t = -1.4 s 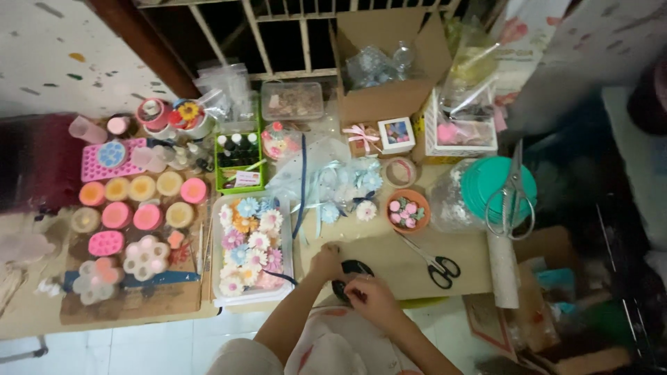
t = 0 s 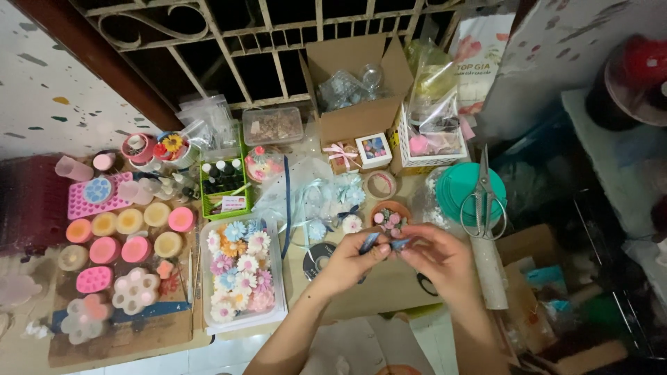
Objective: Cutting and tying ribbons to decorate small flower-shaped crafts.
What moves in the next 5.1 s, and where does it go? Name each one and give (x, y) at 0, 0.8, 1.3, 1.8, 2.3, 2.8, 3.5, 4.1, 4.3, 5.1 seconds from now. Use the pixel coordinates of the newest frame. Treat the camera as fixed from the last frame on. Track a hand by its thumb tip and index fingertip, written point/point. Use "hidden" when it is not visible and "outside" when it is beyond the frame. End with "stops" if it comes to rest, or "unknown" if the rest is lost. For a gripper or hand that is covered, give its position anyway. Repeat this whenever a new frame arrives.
dark blue ribbon: (384, 243) (375, 257) (366, 249) (368, 248) (372, 229) (365, 223) (358, 221) (363, 221) (374, 222) (351, 260)
left hand: (390, 251)/(389, 255) (353, 226)/(373, 235) (353, 235)/(379, 221) (360, 238)/(386, 232) (370, 240)/(375, 240) (359, 231)/(361, 223) (349, 232)/(356, 226) (358, 234)/(361, 230) (366, 238)/(369, 232) (359, 257)/(367, 263)
right hand: (406, 250)/(405, 229) (395, 248)/(394, 241) (373, 254)/(374, 231) (380, 248)/(383, 241) (375, 258)/(378, 229) (369, 245)/(368, 239) (361, 245)/(361, 241) (374, 239)/(376, 231) (379, 227)/(377, 216) (363, 281)/(360, 276)

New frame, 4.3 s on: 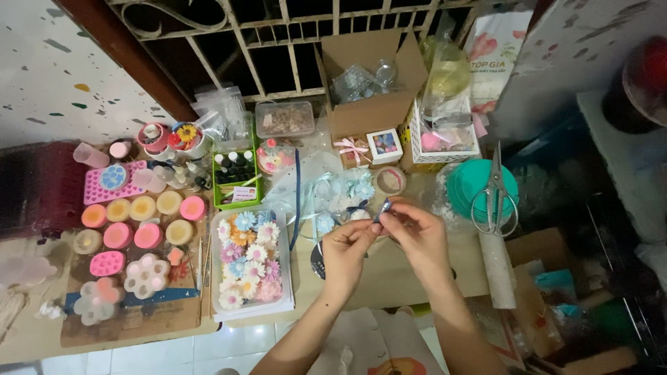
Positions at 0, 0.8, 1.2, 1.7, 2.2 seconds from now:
dark blue ribbon: (382, 213) (357, 251) (348, 265) (332, 280) (306, 288)
left hand: (374, 227)/(377, 222) (366, 250)/(373, 255) (362, 238)/(367, 248) (354, 241)/(358, 250) (336, 262)/(344, 262)
right hand: (388, 217)/(386, 206) (370, 270)/(367, 265) (348, 316)/(338, 305) (318, 356)/(312, 345) (425, 272)/(429, 268)

